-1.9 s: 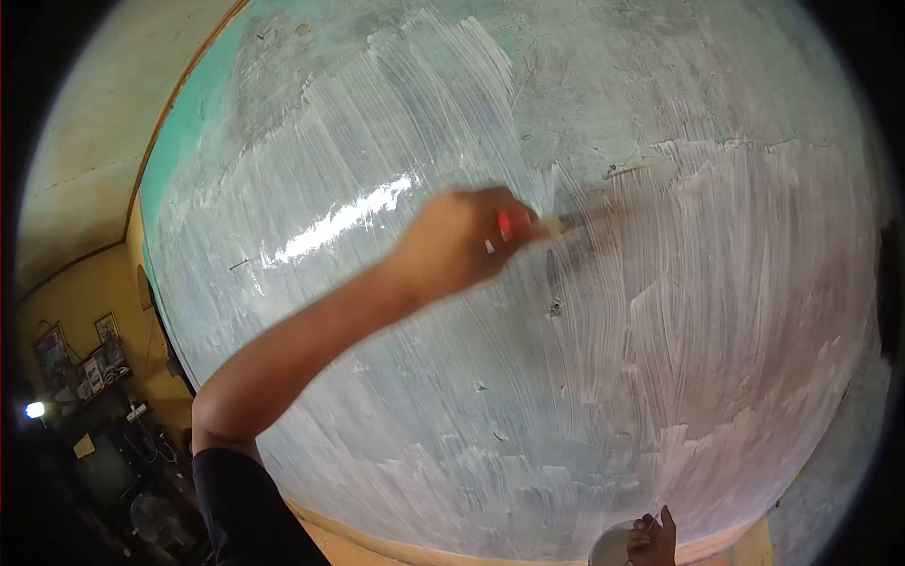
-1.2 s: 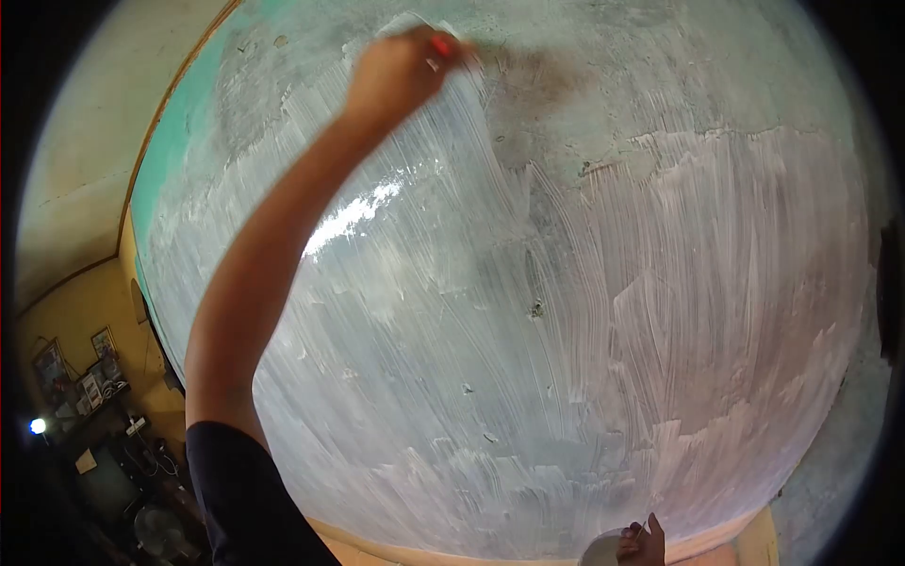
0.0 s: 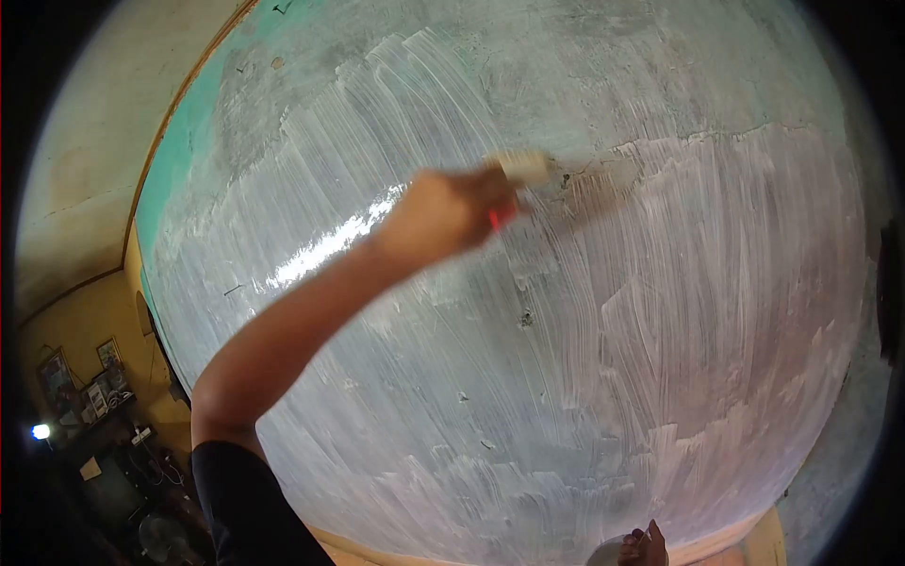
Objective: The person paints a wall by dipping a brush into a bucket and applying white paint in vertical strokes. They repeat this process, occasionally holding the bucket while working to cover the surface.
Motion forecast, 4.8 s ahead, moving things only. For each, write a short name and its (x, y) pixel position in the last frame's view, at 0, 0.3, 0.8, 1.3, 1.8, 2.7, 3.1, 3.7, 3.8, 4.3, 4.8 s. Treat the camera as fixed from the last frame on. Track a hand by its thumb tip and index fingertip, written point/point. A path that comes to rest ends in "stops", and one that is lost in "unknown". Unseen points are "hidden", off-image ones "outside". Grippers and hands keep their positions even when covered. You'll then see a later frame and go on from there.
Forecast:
paintbrush with red-tipped handle: (515, 178) (490, 201) (358, 58) (505, 286) (466, 48) (469, 105) (398, 37) (575, 461) (579, 503) outside (553, 532)
small paint bucket with wire handle: (612, 556) (608, 554) (597, 554) (599, 565) (613, 565) (621, 551) (619, 549) outside outside (632, 557) (621, 549)
left hand: (508, 210)/(510, 191) (478, 196)/(489, 185) (354, 62)/(349, 54) (505, 290)/(501, 285) (467, 34)/(460, 32) (468, 85)/(463, 81) (404, 33)/(392, 26) (581, 491)/(573, 478) (581, 515)/(572, 506) (538, 545)/(535, 561) (535, 509)/(540, 528)
right hand: (655, 521)/(638, 533) (650, 520)/(634, 531) (637, 529)/(620, 541) (639, 531)/(622, 545) (651, 533)/(637, 545) (657, 523)/(642, 535) (655, 519)/(641, 532) (654, 528)/(642, 544) (656, 533)/(642, 550) (665, 517)/(646, 529) (665, 507)/(640, 518)

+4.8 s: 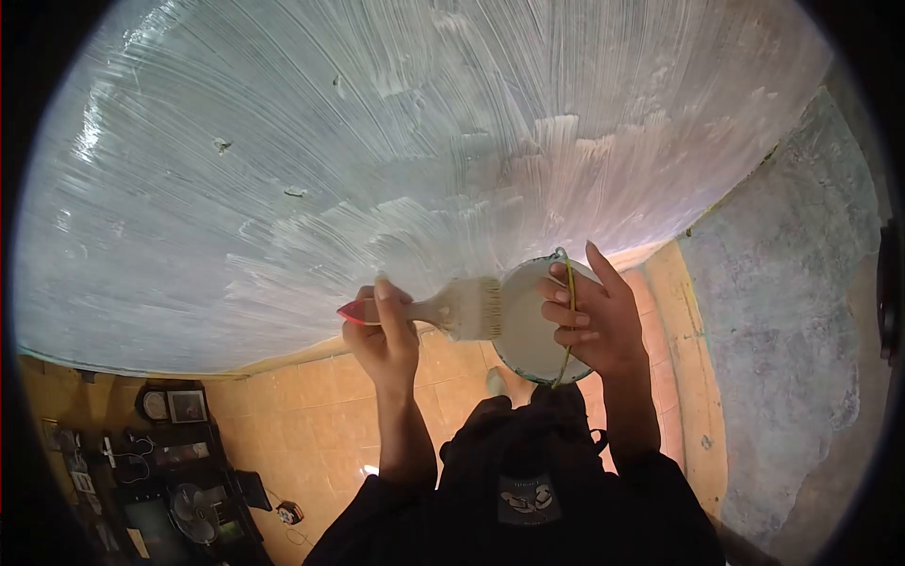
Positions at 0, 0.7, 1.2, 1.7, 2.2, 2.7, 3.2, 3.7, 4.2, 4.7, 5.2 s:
paintbrush with red-tipped handle: (431, 310) (534, 285) (539, 273) (528, 261) (523, 273) hidden hidden hidden hidden hidden hidden
small paint bucket with wire handle: (544, 321) (582, 300) (590, 289) (585, 287) (580, 291) (593, 271) (590, 288) (603, 284) (597, 278) (578, 267) (583, 264)
left hand: (388, 281)/(409, 306) (535, 251)/(522, 272) (544, 249)/(531, 262) (546, 248)/(531, 254) (536, 287)/(533, 265) unknown
right hand: (594, 249)/(562, 271) (613, 216)/(593, 243) (618, 207)/(601, 231) (614, 203)/(601, 224) (616, 189)/(603, 211) (630, 180)/(621, 199) (627, 191)/(617, 212) (639, 199)/(623, 214) (635, 198)/(619, 214) (623, 192)/(607, 211) (625, 198)/(607, 213)

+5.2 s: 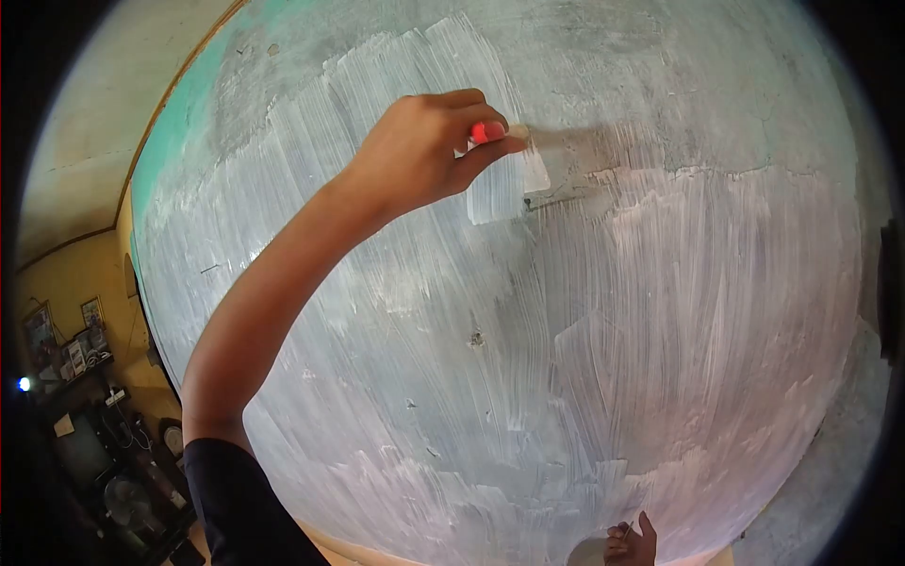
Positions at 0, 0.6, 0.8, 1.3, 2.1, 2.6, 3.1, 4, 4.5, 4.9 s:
paintbrush with red-tipped handle: (503, 134) (394, 2) (425, 31) (546, 333) (454, 25) (581, 175) outside outside (615, 238) (550, 66)
small paint bucket with wire handle: (595, 556) (589, 555) (591, 560) outside outside outside (597, 564) outside outside outside
left hand: (500, 137)/(500, 125) outside (419, 31)/(413, 27) (555, 365)/(543, 342) outside (589, 167)/(581, 158) outside outside (606, 252)/(609, 230) (554, 42)/(542, 48)
right hand: (644, 515)/(623, 525) (642, 521)/(622, 531) (643, 524)/(621, 533) (641, 532)/(621, 542) (658, 529)/(637, 540) (644, 533)/(624, 544) (642, 538)/(621, 550) (639, 546)/(618, 557) (640, 556)/outside (642, 563)/outside

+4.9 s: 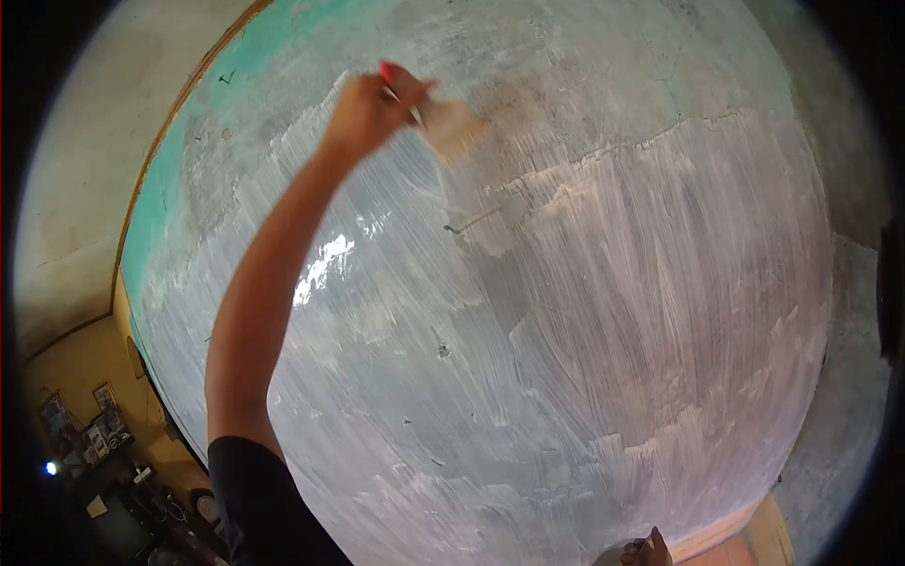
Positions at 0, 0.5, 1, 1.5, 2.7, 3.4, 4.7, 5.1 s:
paintbrush with red-tipped handle: (431, 113) (541, 269) (480, 119) (471, 152) (343, 56) (387, 108) outside outside
small paint bucket with wire handle: (619, 558) (632, 562) (633, 560) (638, 559) (630, 551) (620, 553) outside outside
left hand: (427, 93)/(423, 98) (544, 291)/(541, 279) (491, 136)/(488, 131) (462, 144)/(464, 137) (344, 39)/(331, 44) (377, 80)/(379, 82) (482, 548)/(489, 564) (516, 559)/outside
right hand: (658, 528)/(638, 543) (666, 529)/(648, 544) (667, 529)/(652, 543) (667, 525)/(653, 540) (656, 534)/(639, 550) (645, 540)/(629, 555) outside outside

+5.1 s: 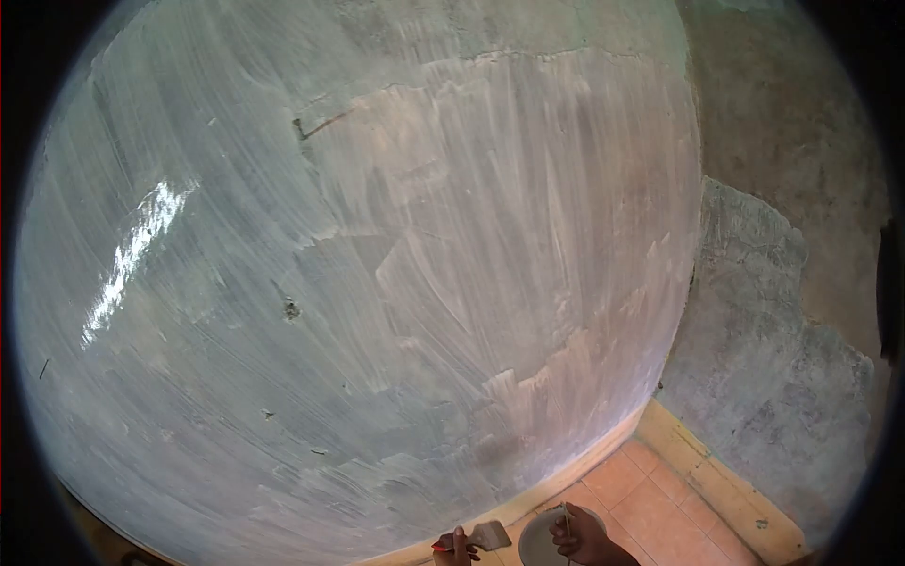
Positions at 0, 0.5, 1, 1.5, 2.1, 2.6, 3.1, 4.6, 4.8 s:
paintbrush with red-tipped handle: (474, 539) (542, 481) (619, 420) (633, 390) (618, 393) (615, 395) (609, 377) outside outside
small paint bucket with wire handle: (560, 542) (629, 477) (673, 425) (674, 403) (663, 391) (661, 392) (657, 390) (638, 408) (627, 414)
left hand: (457, 529)/(468, 538) (532, 478)/(532, 480) (605, 401)/(605, 416) (638, 376)/(627, 388) (625, 383)/(613, 384) (621, 383)/(608, 387) (622, 369)/(612, 373) outside outside
right hand: (570, 502)/(559, 522) (622, 446)/(619, 464) (666, 381)/(663, 399) (668, 334)/(668, 361) (657, 322)/(655, 346) (655, 321)/(658, 343) (653, 319)/(653, 341) (653, 330)/(649, 351) (649, 343)/(643, 365)

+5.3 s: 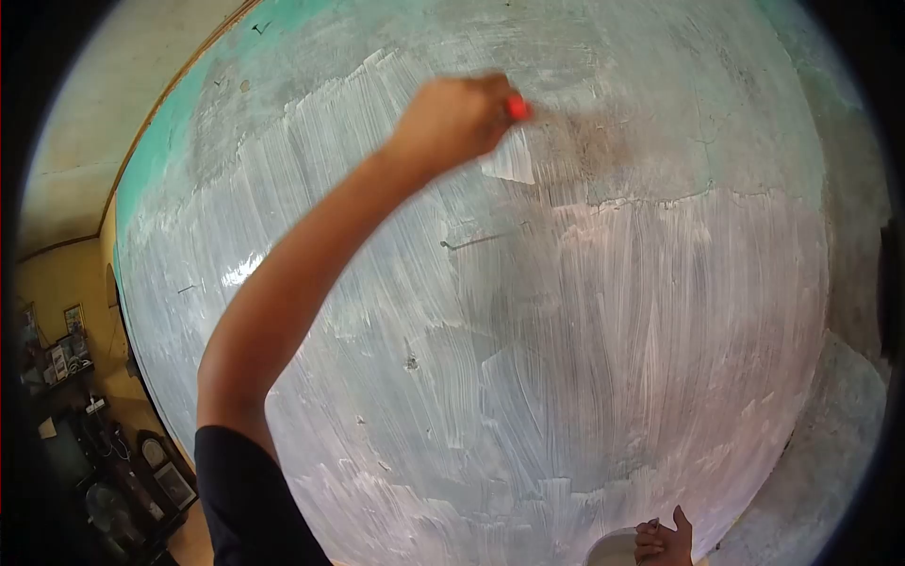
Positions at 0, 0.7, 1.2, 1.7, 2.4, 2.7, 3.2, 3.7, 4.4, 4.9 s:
paintbrush with red-tipped handle: (518, 109) (468, 28) (538, 223) (408, 32) (554, 164) (494, 6) (645, 212) (537, 45) (541, 57) (610, 162)
small paint bucket with wire handle: (619, 552) (624, 542) (639, 539) (624, 543) (616, 559) (621, 561) (648, 556) (657, 548) (643, 551) (659, 540)
left hand: (520, 119)/(511, 103) (474, 4)/(457, 9) (543, 217)/(535, 207) (407, 9)/(396, 16) (570, 160)/(544, 153) outside (646, 218)/(636, 207) (538, 53)/(541, 49) (542, 47)/(540, 43) (605, 158)/(605, 153)
right hand: (679, 505)/(657, 521) (682, 505)/(660, 518) (696, 500)/(674, 513) (681, 517)/(658, 527) (671, 528)/(649, 540) (671, 535)/(649, 547) (689, 528)/(669, 542) (696, 524)/(678, 536) (682, 525)/(665, 537) (683, 525)/(665, 541)

